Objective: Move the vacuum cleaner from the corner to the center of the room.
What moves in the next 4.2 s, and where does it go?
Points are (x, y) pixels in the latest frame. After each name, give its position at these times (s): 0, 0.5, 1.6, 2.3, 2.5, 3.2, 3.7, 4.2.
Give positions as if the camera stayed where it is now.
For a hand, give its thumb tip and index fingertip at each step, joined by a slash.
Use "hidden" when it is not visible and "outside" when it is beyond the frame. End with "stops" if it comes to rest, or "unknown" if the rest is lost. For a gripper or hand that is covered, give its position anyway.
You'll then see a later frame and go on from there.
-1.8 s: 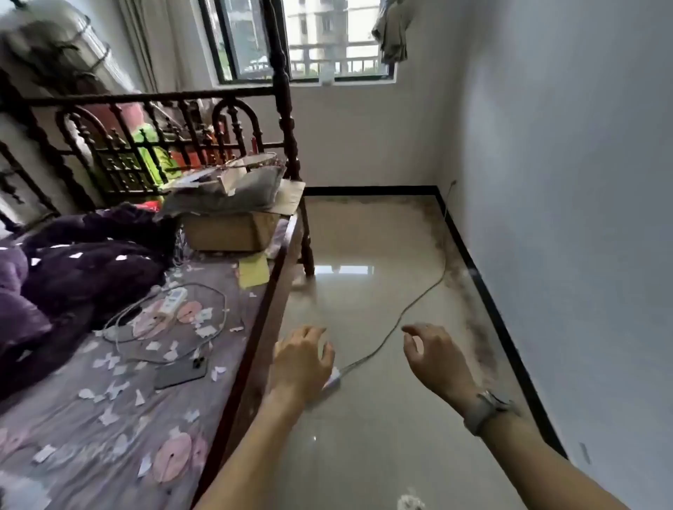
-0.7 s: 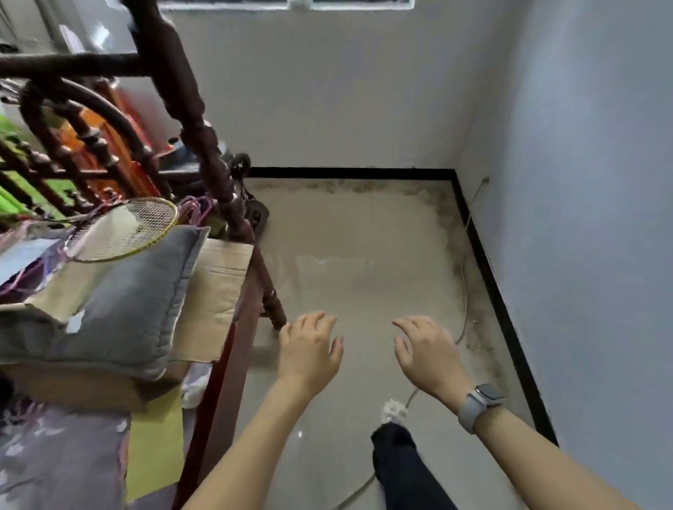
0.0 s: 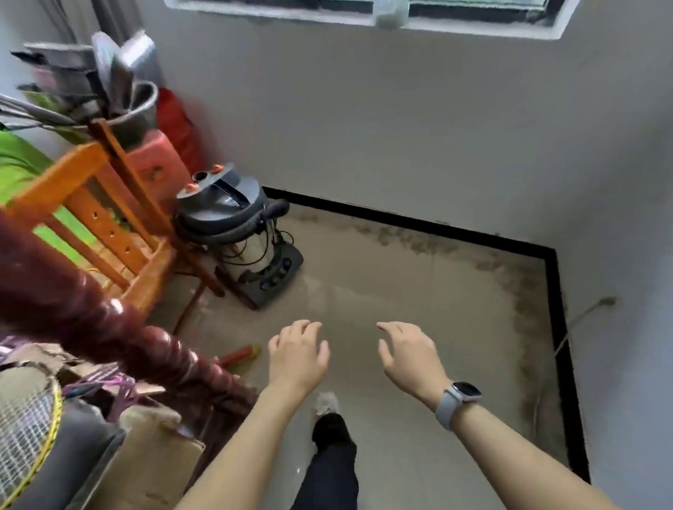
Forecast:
gray canister vacuum cleaner with orange knobs: (233, 229) (233, 229) (229, 213) (239, 213) (249, 216) (290, 236) (331, 251) (358, 291)
left hand: (322, 335)/(318, 317) (275, 171)/(270, 165) (205, 199)/(193, 194) (222, 205)/(208, 199) (232, 206)/(220, 202) (286, 236)/(271, 231) (351, 249)/(336, 255) (397, 286)/(387, 296)
right hand: (381, 336)/(377, 317) (326, 176)/(324, 169) (221, 194)/(225, 182) (237, 197)/(239, 185) (250, 201)/(251, 187) (302, 224)/(293, 208) (349, 231)/(331, 220) (374, 263)/(351, 263)

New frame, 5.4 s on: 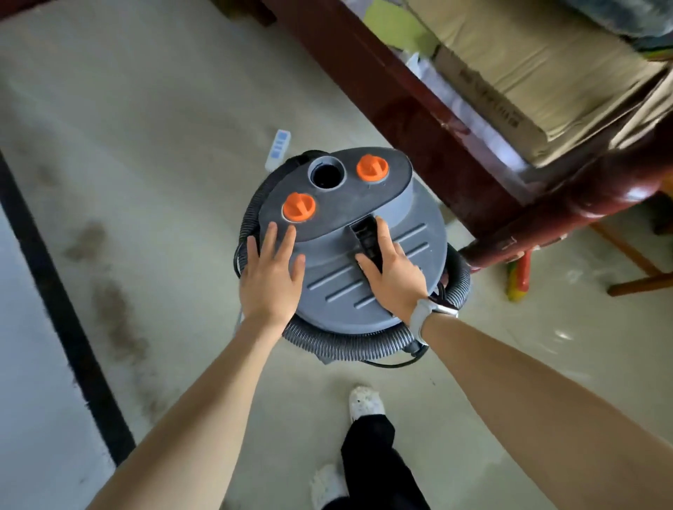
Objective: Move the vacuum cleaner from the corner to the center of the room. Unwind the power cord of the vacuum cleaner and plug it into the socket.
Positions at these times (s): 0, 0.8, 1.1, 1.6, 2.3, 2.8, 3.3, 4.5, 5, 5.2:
gray canister vacuum cleaner with orange knobs: (349, 233) (287, 189) stops
black power cord with plug: (394, 365) (394, 365) (394, 365) (394, 320) (374, 287) (384, 318) (383, 293) (403, 318) (350, 367) (357, 380)
left hand: (300, 257)/(288, 228) (234, 207)/(222, 181) (262, 265)/(242, 230) (323, 283)/(324, 266) (379, 275)/(394, 273) (381, 294)/(384, 291) (371, 283)/(387, 267) (384, 275)/(378, 266) (348, 278)/(363, 279) (306, 296)/(321, 293)
right hand: (360, 254)/(380, 214) (291, 202)/(309, 166) (384, 244)/(399, 224) (402, 255)/(397, 257) (431, 266)/(416, 269) (413, 256)/(403, 250) (394, 230)/(391, 228) (443, 239)/(436, 235) (355, 369)/(355, 370) (384, 321)/(375, 310)

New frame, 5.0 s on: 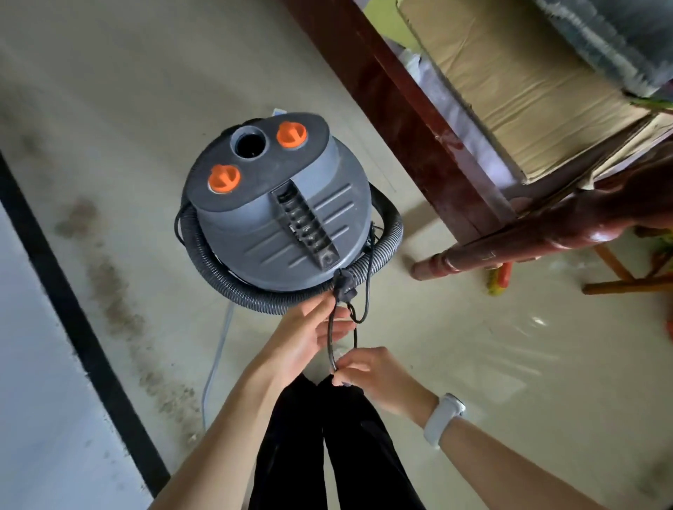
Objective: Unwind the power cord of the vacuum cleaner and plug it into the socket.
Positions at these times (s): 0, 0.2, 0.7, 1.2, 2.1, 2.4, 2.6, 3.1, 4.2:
black power cord with plug: (334, 352) (336, 366) (372, 356) (376, 343) (328, 368) (274, 348) (182, 321) (18, 158) (201, 30)
left hand: (332, 295)/(346, 296) (293, 307)/(307, 305) (317, 312)/(327, 315) (381, 288)/(380, 297) (338, 347)/(342, 346) (229, 371)/(232, 385) (84, 366)/(95, 369) outside outside
right hand: (334, 377)/(333, 381) (364, 329)/(357, 317) (385, 310)/(371, 298) (395, 312)/(384, 307) (375, 394)/(369, 391) (291, 364)/(282, 349) (185, 335)/(190, 320) outside outside

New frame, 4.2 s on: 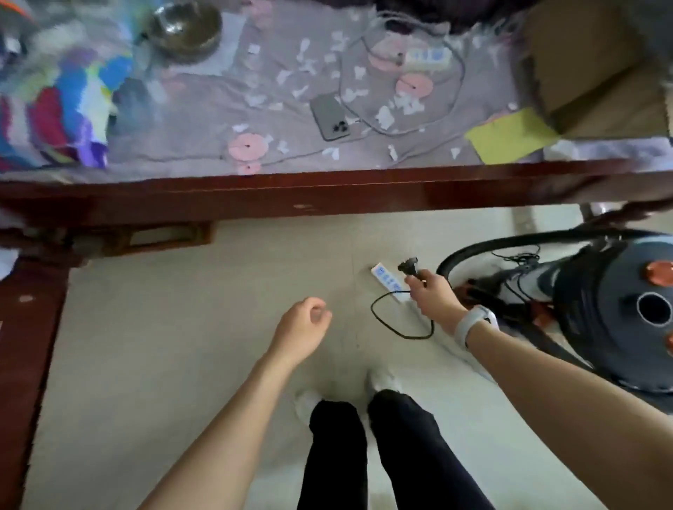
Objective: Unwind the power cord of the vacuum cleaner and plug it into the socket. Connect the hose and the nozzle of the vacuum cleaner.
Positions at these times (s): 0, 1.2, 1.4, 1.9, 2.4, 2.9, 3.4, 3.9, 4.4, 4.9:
black power cord with plug: (391, 294) (417, 312) (418, 307) (410, 303) (398, 320) stops
black ribbed vacuum hose with orange-collared nozzle: (505, 243) (505, 243) (505, 243) (505, 243) (505, 243) (505, 243) (505, 243) (505, 243) (655, 392) (557, 363)
white power strip with blue sockets: (390, 282) (389, 283) (388, 283) (385, 281) (371, 263) stops
left hand: (326, 313)/(322, 306) (379, 278)/(389, 265) (379, 278)/(389, 266) (376, 278)/(386, 267) (357, 256)/(365, 246) (399, 280)/(408, 269) (582, 324)/(606, 310) outside (581, 337)/(600, 310) (503, 334)/(504, 306)
right hand: (407, 276)/(405, 284) (404, 286)/(402, 288) (401, 284)/(400, 284) (392, 281)/(392, 283) (378, 284)/(385, 274) (417, 298)/(429, 293) (610, 381)/(636, 377) outside (636, 396)/(635, 383) (532, 352)/(539, 329)

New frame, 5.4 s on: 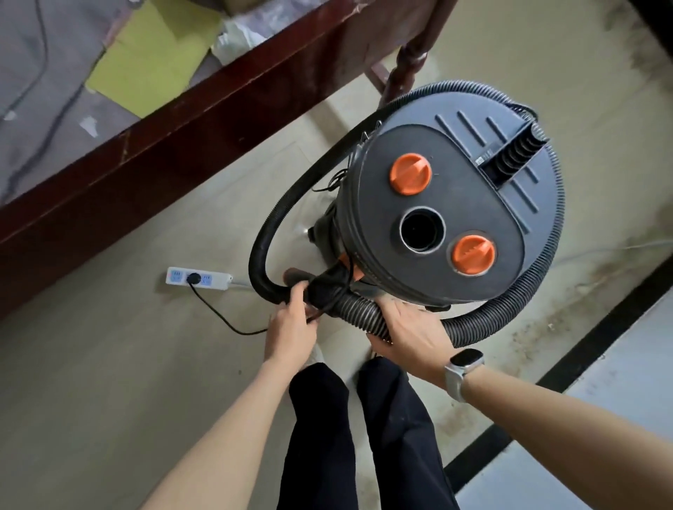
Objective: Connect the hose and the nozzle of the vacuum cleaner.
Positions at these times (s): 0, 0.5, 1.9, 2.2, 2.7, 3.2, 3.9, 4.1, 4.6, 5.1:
black power cord with plug: (268, 328) (244, 287) (199, 230) stops
black ribbed vacuum hose with orange-collared nozzle: (394, 324) (416, 333) (455, 182) (353, 91) (307, 263) (293, 321) (330, 377) (303, 387) (267, 441) (303, 407)
left hand: (314, 315)/(306, 282) (256, 292)/(234, 277) (606, 266)/(576, 224) (549, 44)/(497, 63) (309, 213)/(312, 227) (237, 341)/(233, 298) outside outside outside (167, 380)/(173, 357)
right hand: (370, 332)/(377, 305) (396, 360)/(401, 325) (666, 167)/(656, 113) (562, 197)/(555, 147) (461, 362)/(437, 317) (438, 394)/(424, 355) (473, 497)/(463, 449) outside/(417, 476) outside (244, 397)/(275, 361)

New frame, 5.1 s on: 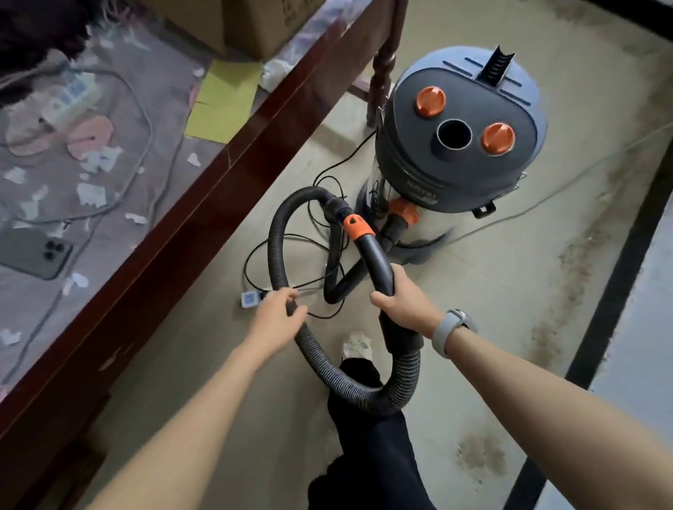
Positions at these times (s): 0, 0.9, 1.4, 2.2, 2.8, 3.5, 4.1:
black power cord with plug: (254, 250) (254, 250) (254, 250) (254, 250) (293, 232) (274, 228) (274, 228)
black ribbed vacuum hose with orange-collared nozzle: (400, 368) (369, 293) (387, 284) (395, 310) (397, 300) (407, 237) (423, 216)
left hand: (305, 312)/(301, 300) (275, 244)/(262, 236) (301, 284)/(284, 272) (328, 247)/(322, 238) (315, 220)/(308, 210) (341, 207)/(345, 222) (312, 218)/(319, 228)
right hand: (370, 297)/(380, 271) (345, 201)/(357, 196) (336, 205)/(333, 201) (343, 226)/(341, 215) (355, 240)/(353, 225) (345, 231)/(357, 220) (364, 262)/(378, 249)

